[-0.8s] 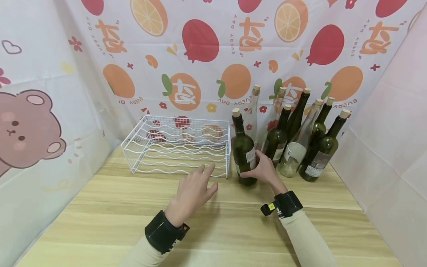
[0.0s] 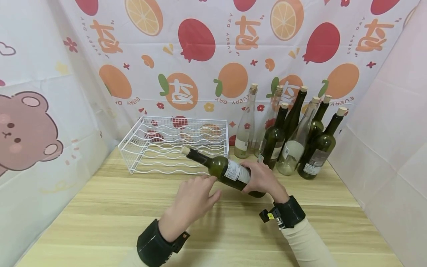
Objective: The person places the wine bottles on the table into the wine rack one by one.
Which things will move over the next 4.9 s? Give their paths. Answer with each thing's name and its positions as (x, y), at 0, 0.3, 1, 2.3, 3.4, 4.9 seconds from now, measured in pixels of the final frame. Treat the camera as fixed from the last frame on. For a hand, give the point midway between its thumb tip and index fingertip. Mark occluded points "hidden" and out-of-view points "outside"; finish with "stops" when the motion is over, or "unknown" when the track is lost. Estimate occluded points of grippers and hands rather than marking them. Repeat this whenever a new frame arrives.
dark green wine bottle with white label: (226, 171) (222, 180) (220, 187) (207, 186) (181, 173) (173, 163)
left hand: (207, 187) (207, 182) (211, 190) (192, 186) (166, 174) (156, 166)
right hand: (229, 180) (227, 186) (227, 190) (231, 188) (231, 192) (232, 192)

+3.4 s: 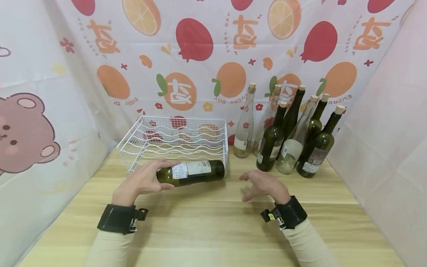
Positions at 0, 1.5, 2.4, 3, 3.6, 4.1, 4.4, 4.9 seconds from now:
dark green wine bottle with white label: (180, 174) (172, 163) (162, 160) (154, 158) (152, 156) (149, 154) stops
left hand: (165, 175) (156, 167) (145, 165) (138, 164) (135, 163) (132, 163) stops

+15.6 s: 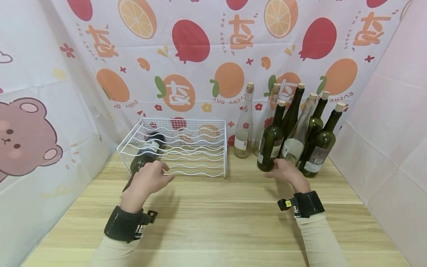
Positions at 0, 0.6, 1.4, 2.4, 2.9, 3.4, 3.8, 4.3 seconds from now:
dark green wine bottle with gray label: (272, 138) (268, 137) (267, 137) (242, 156) (227, 169) (223, 179) (217, 187) (210, 188)
left hand: (159, 174) (161, 176) (161, 175) (166, 169) (175, 162) (196, 178) (202, 188) (195, 188)
right hand: (258, 168) (258, 162) (254, 153) (246, 172) (241, 183) (237, 191) (231, 194) (224, 189)

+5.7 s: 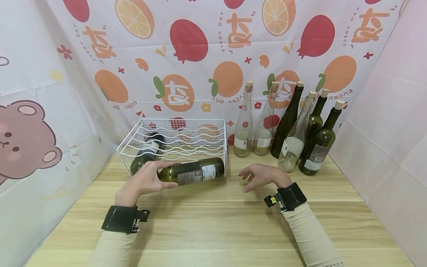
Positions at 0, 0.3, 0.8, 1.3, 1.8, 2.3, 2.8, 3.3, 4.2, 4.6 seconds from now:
dark green wine bottle with gray label: (181, 174) (181, 171) (182, 169) (180, 165) (178, 162) (173, 160) (168, 158) stops
left hand: (166, 174) (166, 172) (166, 170) (164, 166) (162, 165) (155, 163) (150, 162) (150, 164) stops

